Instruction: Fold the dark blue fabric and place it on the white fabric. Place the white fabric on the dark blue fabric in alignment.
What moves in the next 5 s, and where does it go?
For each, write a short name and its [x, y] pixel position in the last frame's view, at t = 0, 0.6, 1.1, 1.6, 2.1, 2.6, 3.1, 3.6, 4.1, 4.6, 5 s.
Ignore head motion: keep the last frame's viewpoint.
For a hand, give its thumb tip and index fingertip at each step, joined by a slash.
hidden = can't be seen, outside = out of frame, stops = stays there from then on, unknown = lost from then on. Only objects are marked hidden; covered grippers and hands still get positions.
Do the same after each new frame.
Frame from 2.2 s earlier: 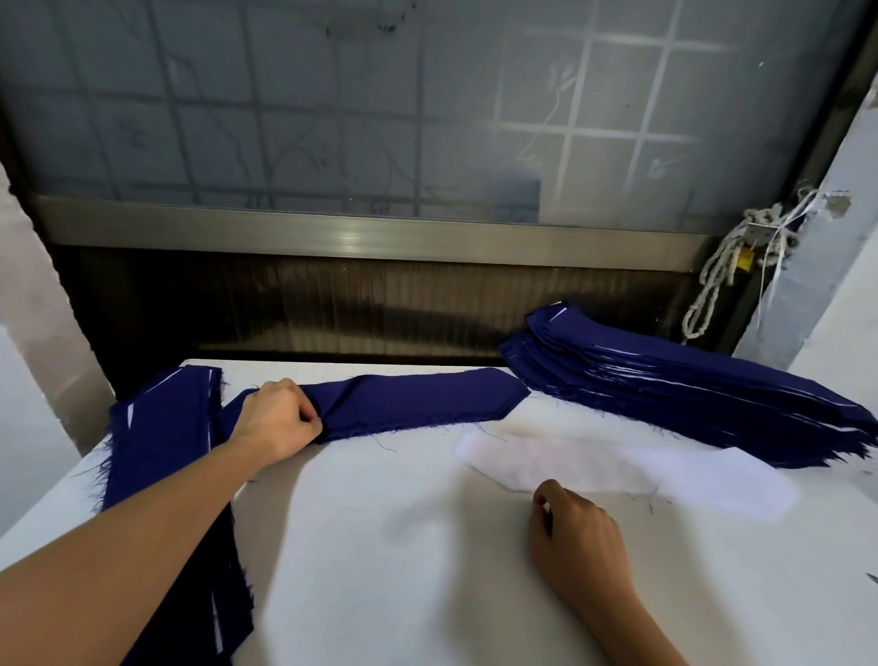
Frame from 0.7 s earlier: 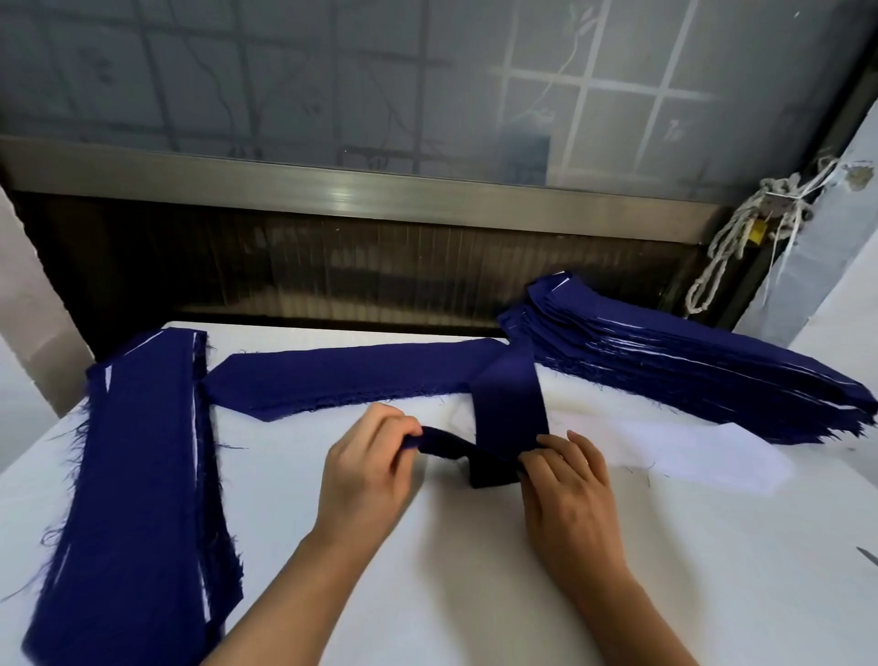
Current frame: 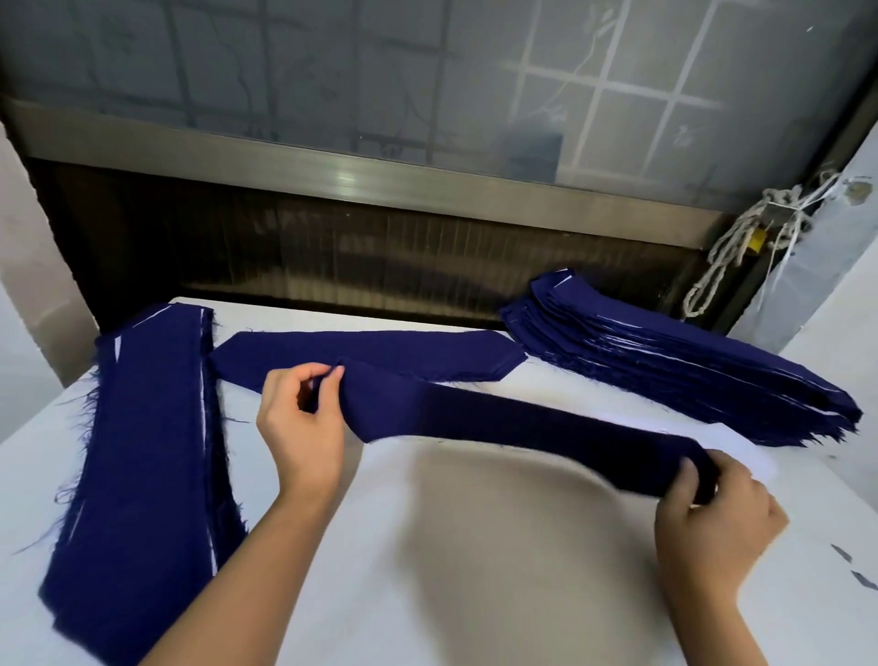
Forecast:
dark blue fabric strip: [514, 426] [512, 488] [484, 506] stops
white fabric strip: [631, 415] [631, 415] [631, 415] [631, 415] [610, 436] [590, 420] [586, 447] [564, 470] [560, 475] [511, 425] [510, 431]
left hand: [333, 373]/[330, 369] [346, 401]/[346, 391] [371, 418]/[368, 420] [373, 415]/[370, 426] [374, 418]/[374, 431] [374, 417]/[376, 427] [376, 387]/[402, 433] [410, 427]/[399, 438] [417, 417]/[419, 403] [355, 384]/[360, 377] [331, 369]/[336, 375]
right hand: [693, 467]/[698, 460] [683, 485]/[686, 472] [638, 487]/[641, 500] [530, 417]/[525, 412] [532, 417]/[527, 423] [579, 398]/[566, 397] [484, 421]/[485, 423] [437, 443]/[437, 403] [449, 442]/[441, 404] [651, 458]/[638, 454] [697, 476]/[688, 506]

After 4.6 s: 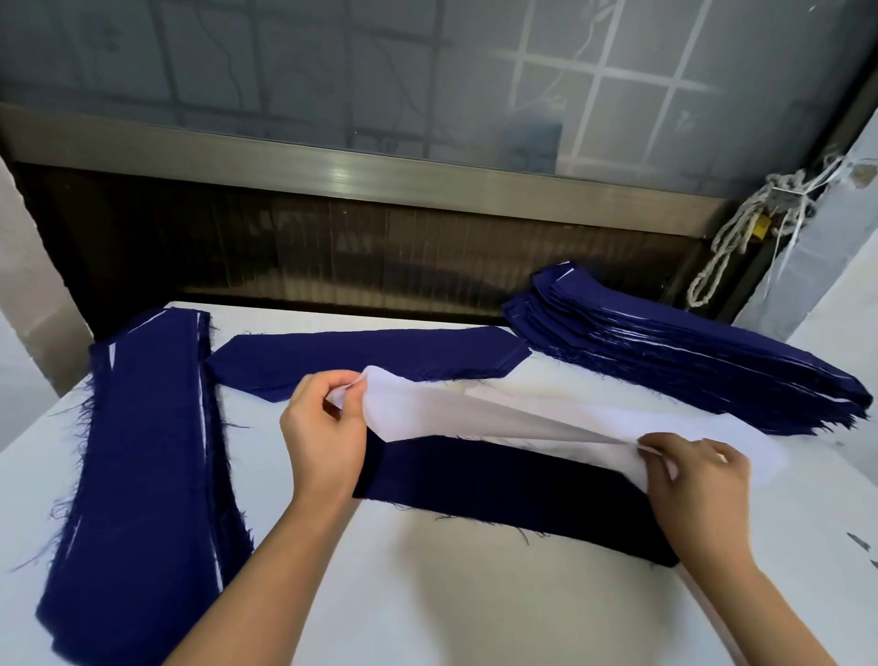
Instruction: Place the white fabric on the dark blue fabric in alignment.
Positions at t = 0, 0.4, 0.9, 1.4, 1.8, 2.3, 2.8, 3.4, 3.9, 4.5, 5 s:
white fabric strip: [521, 423] [518, 428] [505, 480] stops
white fabric strip: [620, 422] [620, 422] [620, 422] [620, 422] [620, 422] [620, 422] [622, 431] [625, 431] [632, 417] [582, 429] [580, 445]
left hand: [358, 385]/[364, 377] [333, 371]/[338, 376] [341, 421]/[343, 426] [332, 415]/[331, 424] [337, 424]/[328, 416] [368, 418]/[365, 432] [371, 427]/[370, 434] [372, 427]/[373, 434] [386, 413]/[384, 426] [441, 417]/[427, 444] [450, 441]/[446, 422]
right hand: [663, 452]/[650, 448] [711, 469]/[703, 500] [692, 490]/[701, 526] [689, 495]/[708, 525] [691, 505]/[707, 501] [544, 417]/[539, 410] [517, 418]/[512, 403] [543, 412]/[540, 419] [564, 404]/[557, 404] [481, 431]/[477, 421] [489, 444]/[479, 430]

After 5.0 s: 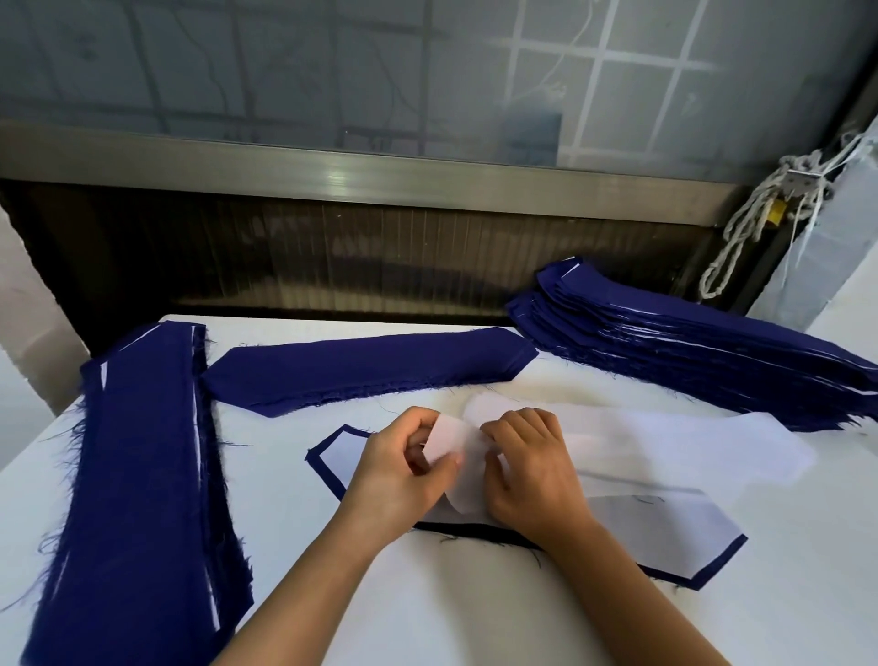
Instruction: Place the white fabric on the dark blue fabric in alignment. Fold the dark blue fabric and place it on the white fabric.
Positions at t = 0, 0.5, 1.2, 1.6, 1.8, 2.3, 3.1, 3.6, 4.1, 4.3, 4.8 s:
white fabric strip: [597, 460] [547, 451] [530, 461] [520, 495] [519, 494] [519, 495] [505, 492] stops
left hand: [456, 454]/[451, 434] [404, 413]/[406, 418] [319, 405]/[318, 385] [339, 428]/[338, 415] [335, 431]/[335, 418] [336, 444]/[340, 434] [382, 443]/[379, 449] [271, 365]/[252, 369] [292, 375]/[287, 380] [294, 379]/[289, 394] [291, 363]/[248, 329]
right hand: [498, 455]/[486, 440] [554, 438]/[547, 435] [748, 483]/[766, 458] [723, 509]/[719, 498] [718, 513]/[718, 503] [721, 522]/[723, 515] [680, 514]/[680, 518] stops

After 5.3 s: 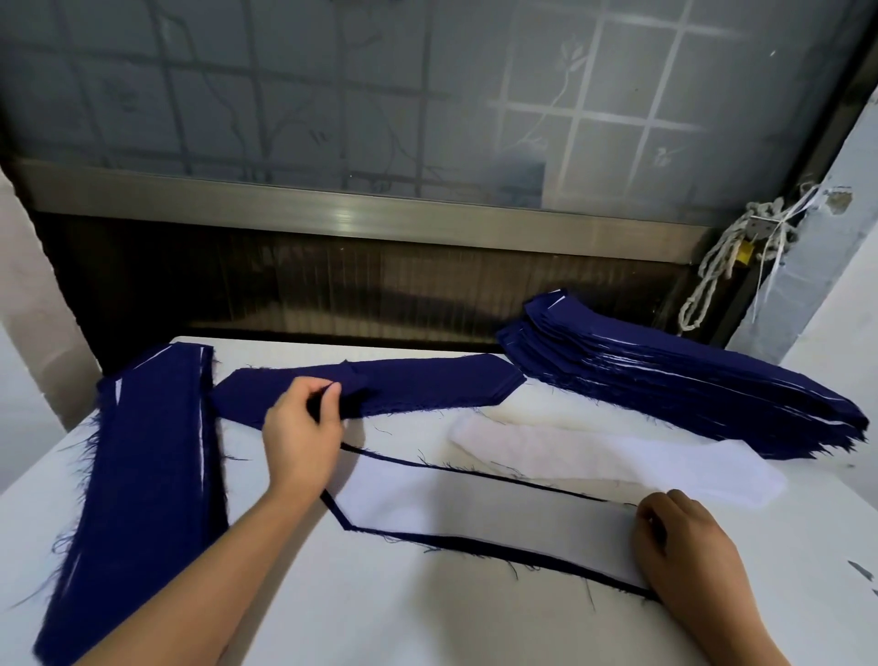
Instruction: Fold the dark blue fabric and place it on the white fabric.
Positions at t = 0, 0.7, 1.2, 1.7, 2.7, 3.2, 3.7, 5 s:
dark blue fabric strip: [398, 384] [385, 393] [411, 415] [447, 472] [517, 485] [505, 517] stops
left hand: [331, 386]/[331, 386] [375, 431]/[387, 422] [339, 413]/[350, 410] [376, 426]/[386, 422] [345, 424]/[349, 425] [340, 449]/[347, 451] [334, 450]/[337, 451] [353, 466]/[342, 464]
right hand: [647, 533]/[646, 534] [549, 490]/[557, 434] [477, 454]/[453, 437] [428, 497]/[439, 412] [701, 505]/[725, 477] [688, 507]/[695, 502] [682, 521]/[679, 507] [668, 531]/[653, 522]

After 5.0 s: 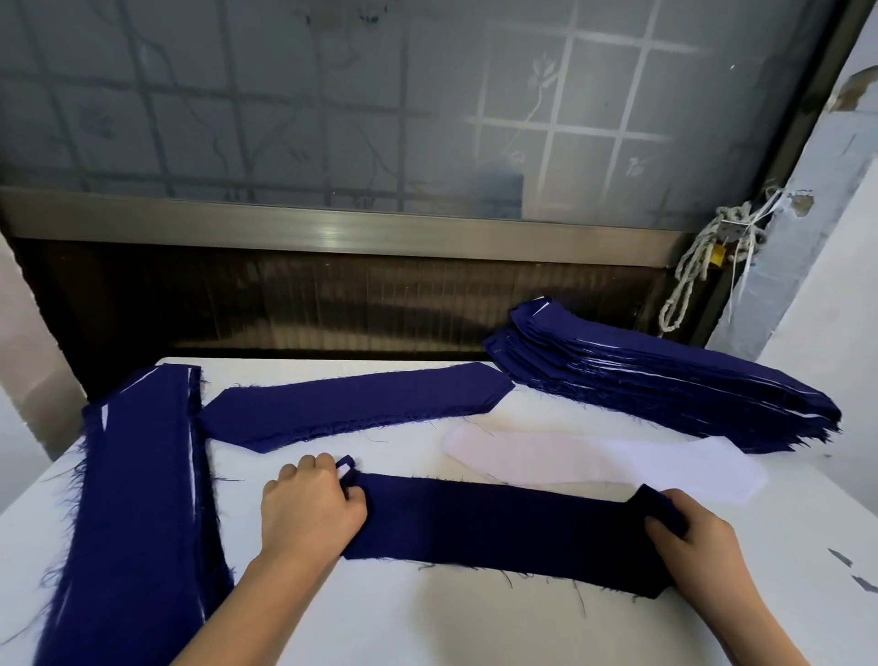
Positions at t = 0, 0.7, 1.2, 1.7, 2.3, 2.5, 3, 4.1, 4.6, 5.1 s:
dark blue fabric strip: [491, 527] [241, 514] [152, 549] [131, 509] stops
left hand: [346, 481]/[334, 480] [108, 335]/[148, 341] [169, 395]/[153, 357] [230, 391]/[225, 387] [261, 417]/[255, 418] [278, 418]/[247, 415] [258, 420]/[233, 425] [244, 422]/[226, 429] [278, 405]/[275, 417] [258, 401]/[247, 396]

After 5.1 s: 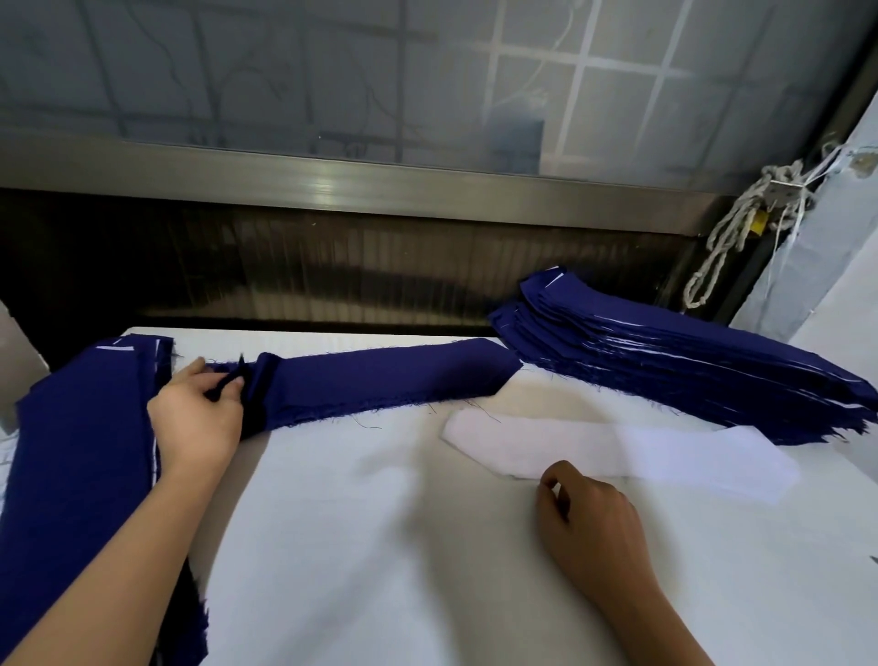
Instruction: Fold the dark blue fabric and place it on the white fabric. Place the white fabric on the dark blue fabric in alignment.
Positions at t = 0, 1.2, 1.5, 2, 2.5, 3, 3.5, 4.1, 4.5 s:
dark blue fabric strip: [359, 380] [477, 454] [464, 491] [458, 468] [500, 493] [506, 527] [492, 527] stops
left hand: [233, 380]/[221, 374] [384, 441]/[389, 432] [354, 418]/[354, 417] [295, 410]/[287, 411] [293, 428]/[286, 422] [307, 465]/[308, 445] [393, 461]/[376, 470] [386, 463]/[371, 480] [388, 463]/[371, 481]
right hand: [547, 492]/[547, 499] [518, 502]/[511, 494] [530, 514]/[515, 490] [620, 495]/[611, 487] [706, 486]/[727, 475] [699, 527]/[689, 498] [615, 497]/[610, 475] [506, 432]/[502, 437] [504, 449]/[504, 454]

